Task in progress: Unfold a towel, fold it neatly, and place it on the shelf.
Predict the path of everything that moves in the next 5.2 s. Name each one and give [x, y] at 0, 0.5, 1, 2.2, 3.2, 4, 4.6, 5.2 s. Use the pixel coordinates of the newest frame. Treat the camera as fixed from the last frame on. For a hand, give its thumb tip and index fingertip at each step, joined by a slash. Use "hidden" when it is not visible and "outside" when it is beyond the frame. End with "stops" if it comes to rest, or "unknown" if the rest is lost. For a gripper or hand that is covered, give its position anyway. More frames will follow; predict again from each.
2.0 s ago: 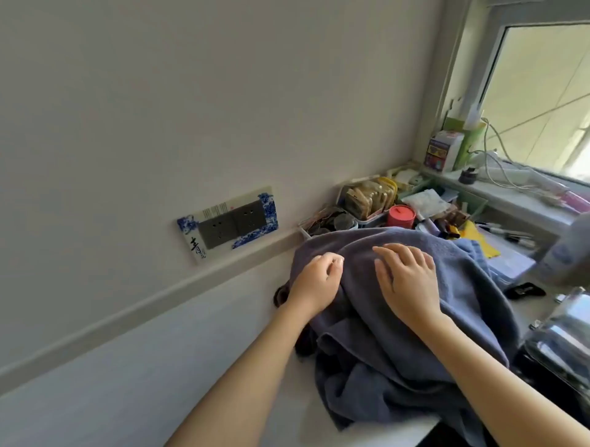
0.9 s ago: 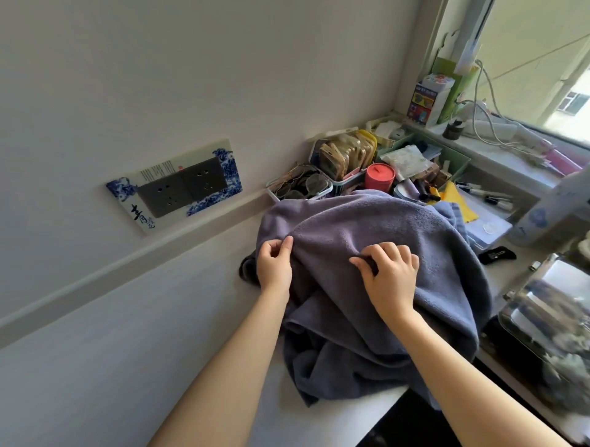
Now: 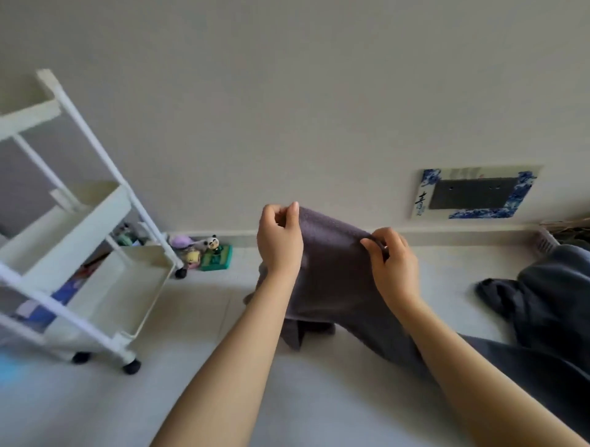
gray-purple towel: [369, 313] [361, 372] [366, 385] [325, 359] [320, 346] [316, 343] [326, 340] [313, 337]
left hand: [291, 202]/[288, 213] [282, 301]/[277, 317] [267, 310]/[266, 312] [248, 271]/[233, 284] [249, 263]/[246, 270] [250, 256]/[247, 256] [222, 305]/[210, 297] [202, 304]/[194, 314]
right hand: [365, 240]/[368, 245] [332, 326]/[346, 340] [321, 332]/[328, 327] [335, 252]/[337, 270] [326, 267]/[332, 269] [295, 291]/[306, 284] [261, 310]/[269, 301] [252, 336]/[256, 336]

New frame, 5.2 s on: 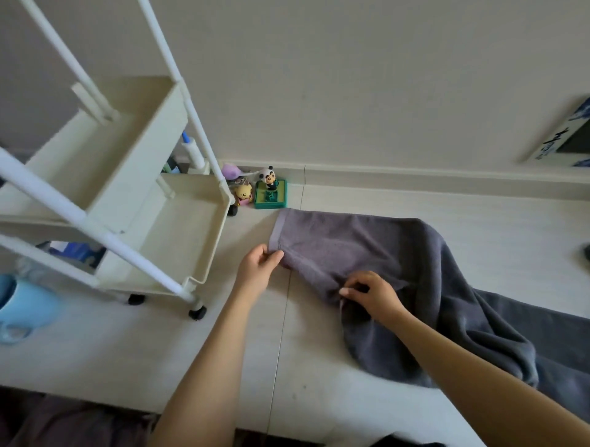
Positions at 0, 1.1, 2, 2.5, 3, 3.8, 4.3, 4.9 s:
gray-purple towel: [429, 300] [414, 310] [438, 333] [447, 334] [449, 293] [460, 297] [447, 273] [460, 270]
left hand: [280, 251]/[274, 262] [278, 314]/[273, 299] [326, 322]/[305, 288] [343, 321]/[322, 292] [357, 297]/[339, 269] [429, 285]/[396, 273] [425, 282]/[396, 269] [461, 262]/[435, 242]
right hand: [341, 289]/[346, 289] [337, 325]/[348, 317] [380, 381]/[373, 344] [388, 345]/[389, 320] [391, 300]/[388, 274] [524, 270]/[501, 264] [540, 247]/[531, 236] [540, 244]/[533, 236]

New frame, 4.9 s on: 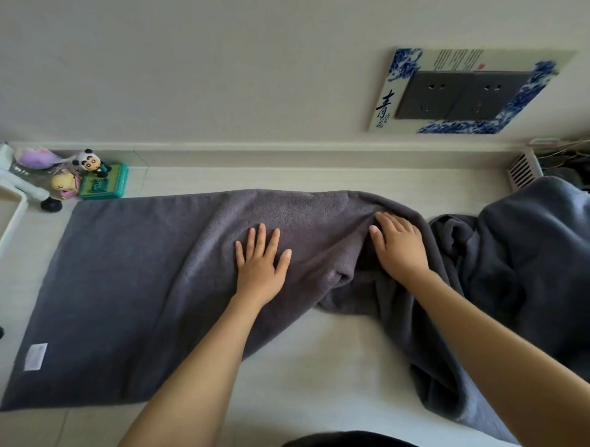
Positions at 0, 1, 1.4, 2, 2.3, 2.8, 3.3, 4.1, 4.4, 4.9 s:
gray-purple towel: [295, 258] [281, 256] [276, 253] [266, 280] [268, 309] [262, 307] [268, 309] [295, 324] [320, 318] [328, 324]
left hand: [288, 252]/[277, 228] [271, 265]/[264, 259] [296, 317]/[291, 296] [295, 343]/[288, 335] [315, 372]/[313, 378] [254, 358]/[249, 312] [274, 367]/[274, 315] [474, 346]/[458, 311] [526, 371]/[509, 354] [503, 382]/[496, 355]
right hand: [372, 226]/[378, 215] [390, 268]/[396, 265] [352, 319]/[354, 300] [365, 344]/[370, 335] [363, 359]/[355, 341] [317, 372]/[341, 338] [321, 379]/[340, 346] [504, 367]/[499, 354] [524, 396]/[511, 369] [516, 396]/[516, 378]

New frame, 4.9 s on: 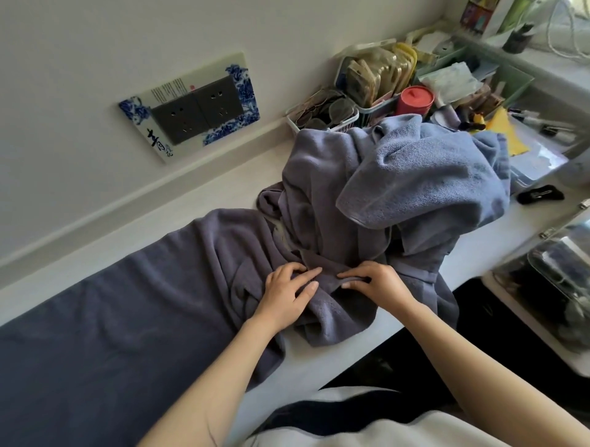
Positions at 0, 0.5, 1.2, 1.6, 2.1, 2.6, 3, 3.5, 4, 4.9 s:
gray-purple towel: [175, 323] [178, 327] [349, 241] [368, 223] [198, 307] [57, 418] [87, 385] [109, 378] [146, 357] [118, 356]
left hand: [316, 282]/[321, 267] [317, 233]/[320, 238] outside/[312, 5] outside [98, 91]/[133, 107] outside outside [13, 418]/[6, 440] [70, 378]/[65, 348] [53, 421]/[55, 422]
right hand: [342, 285]/[339, 274] [333, 249]/[339, 252] [458, 55]/[465, 99] [485, 44]/[483, 95] [146, 157]/[191, 194] outside outside [50, 416]/[89, 372] [119, 390]/[151, 351] [137, 365]/[145, 332]

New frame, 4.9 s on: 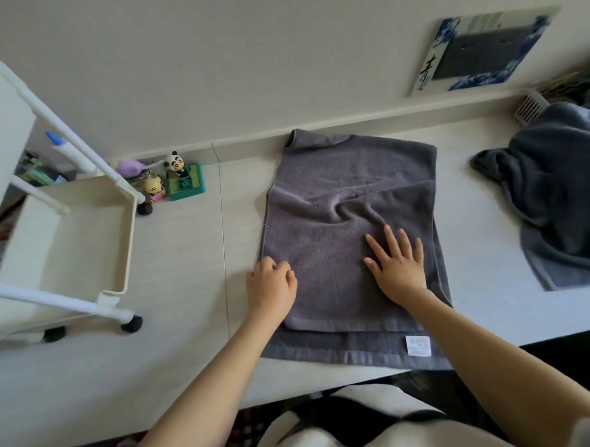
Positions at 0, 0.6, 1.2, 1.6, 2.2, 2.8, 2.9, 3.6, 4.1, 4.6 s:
gray-purple towel: [353, 244] [350, 253] [354, 262] [352, 261] [351, 250] [349, 247] [350, 246] stops
left hand: [288, 277]/[285, 278] [295, 279]/[286, 290] [274, 304]/[265, 306] [272, 303]/[261, 314] [271, 297]/[263, 312] [267, 307]/[253, 313] [267, 305]/[253, 310] [318, 321]/[310, 287] [324, 308]/[317, 282] [331, 266]/[331, 254]
right hand: [366, 258]/[370, 234] [422, 278]/[429, 293] [444, 318]/[453, 332] [421, 326]/[443, 315] [421, 314]/[436, 333] [432, 316]/[439, 326] [433, 316]/[442, 326] [388, 318]/[400, 289] [391, 300]/[398, 280] [376, 261]/[381, 264]

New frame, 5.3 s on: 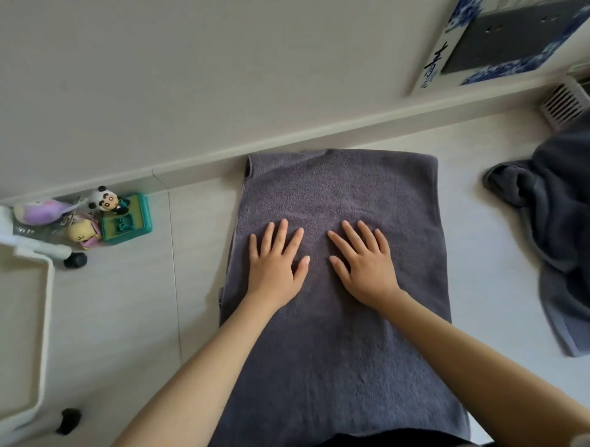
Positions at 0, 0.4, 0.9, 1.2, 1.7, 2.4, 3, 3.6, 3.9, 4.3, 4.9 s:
gray-purple towel: [336, 286] [338, 279] [336, 275] [339, 267] [347, 259] [351, 269] [341, 293] [343, 303] [355, 324] [343, 362] [341, 332]
left hand: [303, 257]/[295, 234] [267, 194]/[243, 187] [270, 151]/[272, 170] [254, 161]/[253, 157] [251, 104]/[253, 102] [281, 158]/[267, 144] [286, 294]/[275, 272] [254, 326]/[243, 333] [221, 316]/[223, 325] [199, 328]/[207, 353] [218, 332]/[232, 331]
right hand: [333, 254]/[335, 234] [381, 200]/[418, 182] [406, 157]/[411, 176] [424, 147]/[416, 152] [487, 122]/[480, 124] [426, 183]/[432, 162] [394, 299]/[401, 274] [419, 366]/[434, 379] [493, 363]/[485, 353] [503, 371]/[490, 380] [473, 313]/[448, 314]

